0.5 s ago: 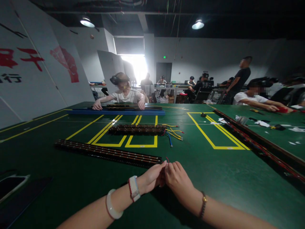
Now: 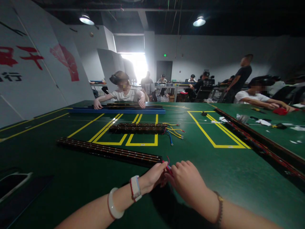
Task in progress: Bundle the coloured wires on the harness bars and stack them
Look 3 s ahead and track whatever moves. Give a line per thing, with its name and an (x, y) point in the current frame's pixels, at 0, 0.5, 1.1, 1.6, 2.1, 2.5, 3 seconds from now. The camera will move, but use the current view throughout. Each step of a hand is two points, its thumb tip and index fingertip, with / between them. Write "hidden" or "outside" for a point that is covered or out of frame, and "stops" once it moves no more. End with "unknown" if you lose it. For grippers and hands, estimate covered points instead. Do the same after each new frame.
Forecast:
black harness bar with coloured wires: (110, 151) (110, 151) (109, 151) (110, 151) (109, 151) (110, 153) (123, 148)
left hand: (169, 162)/(168, 172) (170, 162)/(172, 174) (171, 162)/(173, 173) (172, 164)/(172, 176) (172, 168)/(167, 182) (149, 153)/(144, 161) (125, 152)/(123, 142)
right hand: (167, 175)/(172, 175) (176, 158)/(182, 161) (172, 156)/(175, 158) (172, 155)/(173, 156) (172, 157)/(171, 156) (156, 170)/(158, 156) (164, 153)/(166, 149)

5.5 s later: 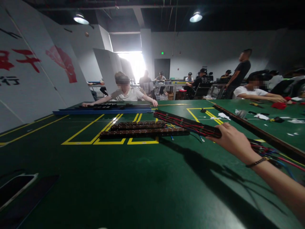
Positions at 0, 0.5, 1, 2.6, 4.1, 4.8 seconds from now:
red-wired harness bar with black end box: (196, 127) (122, 155) (108, 153) (110, 155) (113, 156) (114, 156)
right hand: (208, 136)/(212, 131) (136, 161)/(144, 150) (129, 155)/(132, 147) (171, 167)/(171, 160) (178, 163)/(172, 158) (156, 146)/(159, 148)

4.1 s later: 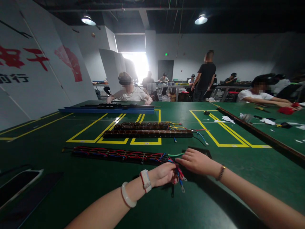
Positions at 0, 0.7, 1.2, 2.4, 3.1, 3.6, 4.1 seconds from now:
right hand: (182, 165)/(176, 160) (160, 148)/(163, 150) (167, 154)/(168, 153) (164, 148)/(162, 144) (185, 162)/(180, 153) (184, 165)/(184, 163) (185, 164)/(185, 165)

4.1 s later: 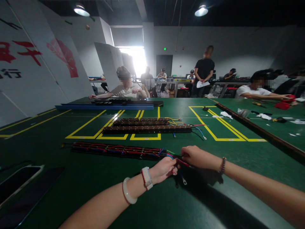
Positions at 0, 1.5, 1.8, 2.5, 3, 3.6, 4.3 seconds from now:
left hand: (181, 159)/(180, 165) (180, 164)/(179, 170) (181, 162)/(180, 170) (178, 160)/(180, 165) (178, 160)/(180, 165) (176, 158)/(179, 164) (177, 162)/(173, 171)
right hand: (184, 157)/(184, 158) (182, 148)/(175, 147) (184, 153)/(174, 149) (181, 155)/(179, 156) (156, 149)/(158, 150) (177, 150)/(173, 145) (177, 151)/(173, 149)

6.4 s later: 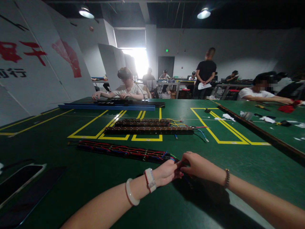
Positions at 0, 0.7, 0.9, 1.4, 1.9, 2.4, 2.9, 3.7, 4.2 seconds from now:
left hand: (183, 165)/(185, 167) (183, 166)/(187, 171) (184, 168)/(188, 173) (184, 165)/(183, 169) (179, 161)/(183, 168) (181, 162)/(183, 167) (179, 162)/(185, 169) (180, 165)/(174, 176) (181, 164)/(180, 171)
right hand: (184, 168)/(184, 166) (184, 150)/(184, 153) (182, 148)/(182, 150) (185, 160)/(178, 158) (183, 160)/(181, 162) (162, 147)/(164, 151) (179, 157)/(176, 150) (185, 157)/(177, 153) (181, 160)/(176, 148)

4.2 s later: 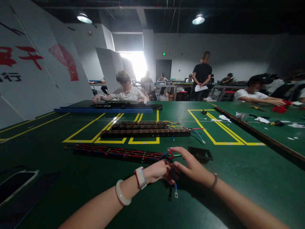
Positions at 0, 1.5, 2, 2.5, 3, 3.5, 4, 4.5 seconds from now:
left hand: (177, 166)/(177, 174) (177, 164)/(177, 171) (177, 167)/(176, 168) (179, 165)/(175, 169) (177, 167)/(175, 170) (178, 167)/(177, 170) (177, 168)/(177, 171) (174, 167)/(173, 167)
right hand: (177, 162)/(172, 151) (186, 164)/(183, 163) (180, 170)/(177, 169) (180, 167)/(177, 168) (176, 166)/(179, 163) (179, 153)/(181, 153) (178, 150)/(178, 150) (177, 167)/(170, 163)

